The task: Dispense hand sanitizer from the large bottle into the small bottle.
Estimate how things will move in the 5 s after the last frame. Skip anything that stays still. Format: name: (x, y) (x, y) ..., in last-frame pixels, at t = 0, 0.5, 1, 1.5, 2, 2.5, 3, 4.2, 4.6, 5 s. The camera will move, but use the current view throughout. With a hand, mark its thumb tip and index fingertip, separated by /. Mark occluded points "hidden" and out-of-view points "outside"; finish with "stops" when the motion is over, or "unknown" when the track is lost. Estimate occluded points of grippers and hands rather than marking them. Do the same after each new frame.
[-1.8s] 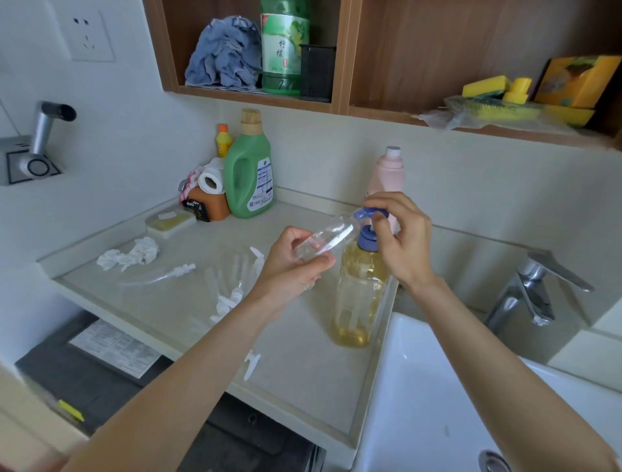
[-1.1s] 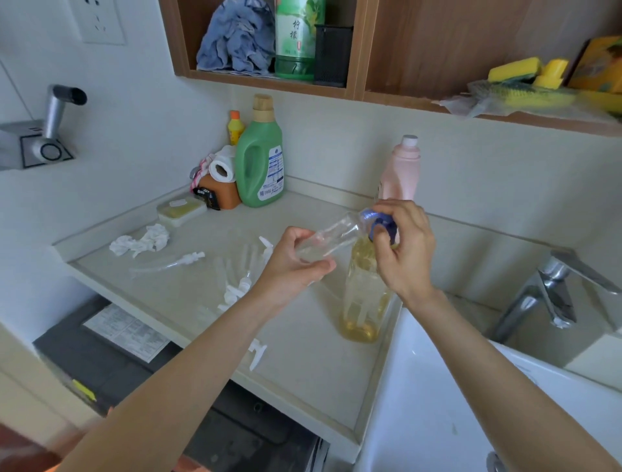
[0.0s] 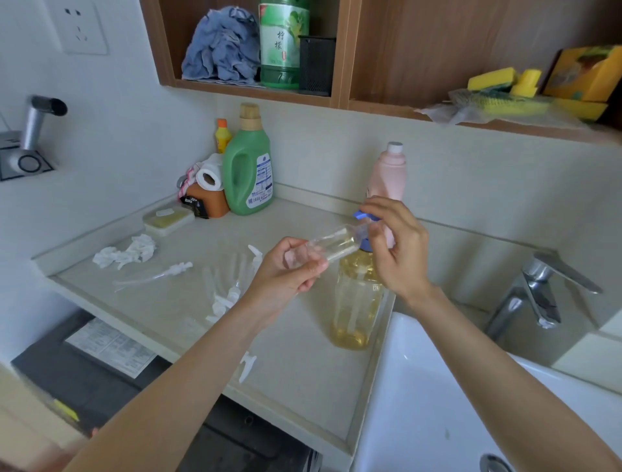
small clear plastic bottle: (326, 247) (321, 231) (319, 232) (317, 235) (314, 245) (318, 239) (320, 239) (328, 250) (327, 256) (304, 242)
left hand: (325, 264)/(312, 250) (322, 245)/(308, 245) (314, 249)/(308, 242) (320, 249)/(307, 243) (317, 255)/(304, 247) (321, 256)/(318, 251) (321, 256)/(302, 252) (314, 241)/(328, 259) (317, 254)/(329, 261) (321, 274)/(303, 246)
right hand: (376, 217)/(361, 210) (382, 218)/(367, 208) (374, 214)/(366, 204) (375, 212)/(367, 203) (373, 235)/(357, 222) (366, 233)/(360, 213) (372, 213)/(363, 206) (368, 232)/(362, 215) (373, 234)/(359, 217) (313, 229)/(330, 200)

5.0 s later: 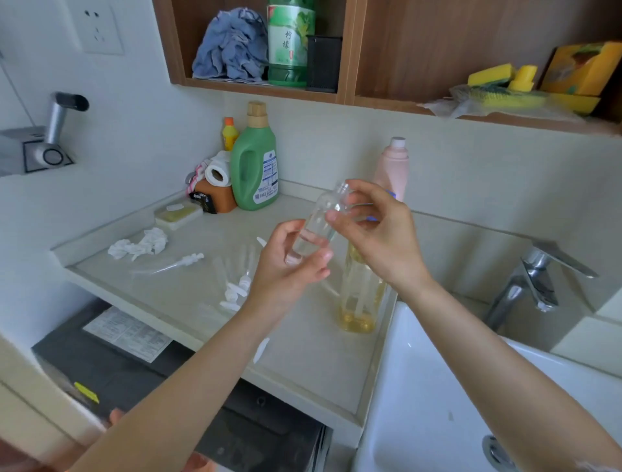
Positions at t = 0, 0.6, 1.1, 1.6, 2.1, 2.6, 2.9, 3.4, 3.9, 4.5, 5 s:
small clear plastic bottle: (318, 224) (323, 213) (307, 232) (331, 233) (334, 223) (333, 235) (333, 227) (334, 235) (337, 227) stops
left hand: (334, 253)/(316, 228) (344, 261)/(326, 231) (318, 251)/(319, 239) (338, 251)/(337, 235) (339, 235)/(334, 213) (337, 242)/(333, 228) (337, 237)/(333, 236) (338, 242)/(336, 233) (341, 238)/(337, 225) (342, 240)/(337, 236) (340, 240)/(334, 244)
right hand: (326, 211)/(341, 185) (317, 206)/(327, 174) (401, 179)/(384, 170) (384, 201)/(377, 191) (386, 200)/(375, 193) (384, 229)/(369, 213) (391, 203)/(372, 190) (375, 224)/(365, 214) (376, 208)/(370, 193) (386, 200)/(370, 196) (385, 207)/(367, 200)

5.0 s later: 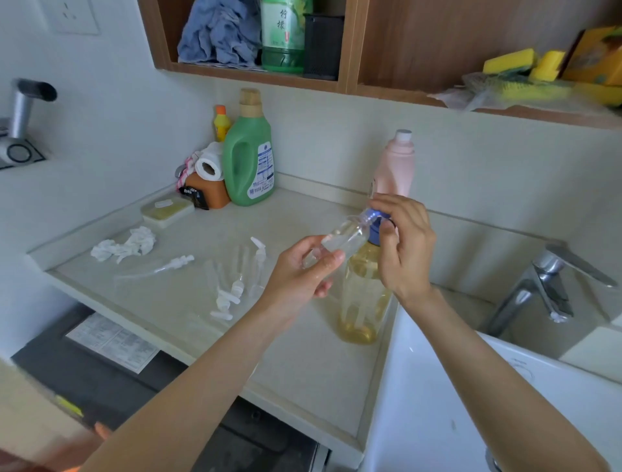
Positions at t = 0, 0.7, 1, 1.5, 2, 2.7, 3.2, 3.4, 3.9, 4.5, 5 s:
left hand: (341, 251)/(334, 254) (347, 249)/(341, 236) (343, 255)/(336, 246) (348, 244)/(340, 233) (341, 251)/(339, 247) (345, 252)/(341, 247) (348, 255)/(344, 251) (351, 259)/(350, 255) (354, 258)/(350, 245) (350, 249)/(344, 235) (349, 257)/(347, 253)
right hand: (391, 215)/(371, 205) (391, 208)/(375, 196) (392, 219)/(368, 211) (396, 199)/(373, 196) (384, 228)/(369, 209) (381, 220)/(368, 204) (388, 207)/(371, 196) (384, 213)/(371, 198) (391, 211)/(372, 197) (386, 214)/(373, 196) (379, 226)/(367, 211)

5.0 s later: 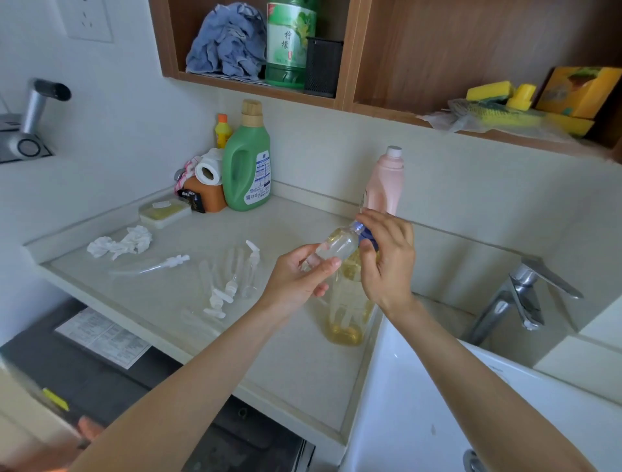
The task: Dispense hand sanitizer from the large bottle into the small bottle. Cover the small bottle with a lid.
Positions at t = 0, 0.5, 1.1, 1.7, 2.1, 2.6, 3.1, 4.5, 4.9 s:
small clear plastic bottle: (330, 249) (271, 255) (169, 280) stops
white pump lid with tube: hidden (287, 279) (278, 240) (271, 211) (203, 200) (174, 252) (170, 249) (175, 254) (173, 255)
left hand: (339, 258)/(338, 256) (282, 268)/(278, 245) (171, 290)/(175, 269) (174, 266)/(184, 254) (174, 262)/(184, 261) (177, 265)/(186, 262) (174, 267)/(184, 264) (179, 272)/(181, 268) (169, 269)/(181, 267)
right hand: (368, 231)/(357, 217) (319, 245)/(315, 222) (273, 278)/(289, 256) (261, 216)/(281, 192) (197, 203)/(205, 179) (164, 260)/(169, 242) (166, 260)/(160, 229) (157, 257)/(182, 251) (161, 262)/(173, 253)

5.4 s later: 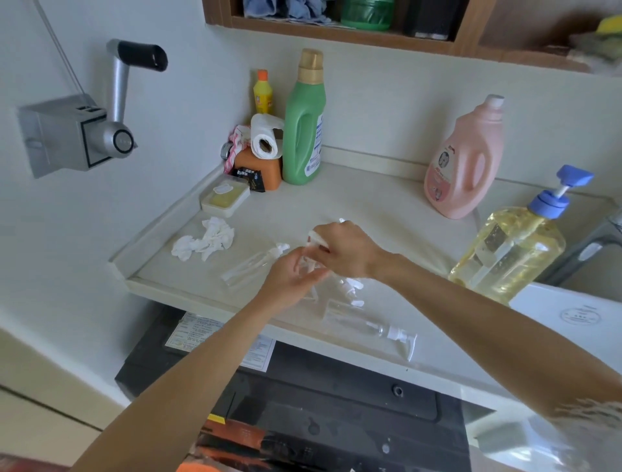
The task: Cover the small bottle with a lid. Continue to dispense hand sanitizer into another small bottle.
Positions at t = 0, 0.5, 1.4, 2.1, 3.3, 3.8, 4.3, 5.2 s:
small clear plastic bottle: (309, 277) (331, 264) (388, 222) (389, 215) stops
white pump lid with tube: (316, 241) (348, 223) (400, 193) stops
small clear plastic bottle: (245, 270) (245, 270) (245, 270) (270, 248) (422, 268) (456, 267) (460, 277) (472, 296)
white pump lid with tube: (278, 251) (278, 251) (278, 251) (293, 231) (393, 215) (424, 220) (438, 218) (410, 267)
left hand: (329, 268)/(324, 260) (372, 263)/(351, 257) (296, 268)/(299, 260) (286, 252)/(274, 232) (394, 210)/(402, 210) (419, 213)/(429, 214) (437, 212)/(438, 216) (412, 257)/(399, 264)
right hand: (304, 246)/(323, 250) (334, 239)/(338, 247) (388, 198)/(403, 209) (347, 245)/(348, 225) (427, 251)/(409, 262) (459, 258)/(432, 268) (462, 270)/(427, 280) (453, 298)/(459, 282)

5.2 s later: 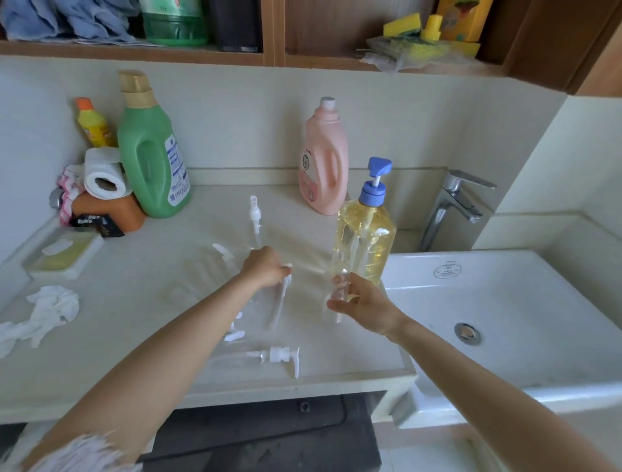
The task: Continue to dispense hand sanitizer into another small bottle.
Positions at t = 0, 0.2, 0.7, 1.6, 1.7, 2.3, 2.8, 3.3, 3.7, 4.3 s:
small clear plastic bottle: (340, 293) (348, 267) (313, 214) (362, 206) (356, 206) (352, 203) (351, 214) (356, 204) (350, 218) (353, 212)
white pump lid with tube: (286, 279) (298, 292) stops
left hand: (290, 267)/(277, 279) (299, 231)/(303, 249) (329, 220)/(330, 207) (372, 210)/(372, 194) (369, 207)/(358, 192) (370, 206)/(353, 192) (364, 227)/(341, 216) (373, 211)/(347, 195) (361, 231)/(341, 226) (359, 214)/(349, 214)
right hand: (326, 300)/(330, 281) (331, 281)/(335, 260) (365, 222)/(354, 214) (377, 167)/(372, 165) (377, 169)/(371, 166) (387, 167)/(368, 165) (385, 185)/(364, 182) (391, 173)/(367, 164) (387, 192)/(366, 184) (379, 186)/(365, 170)

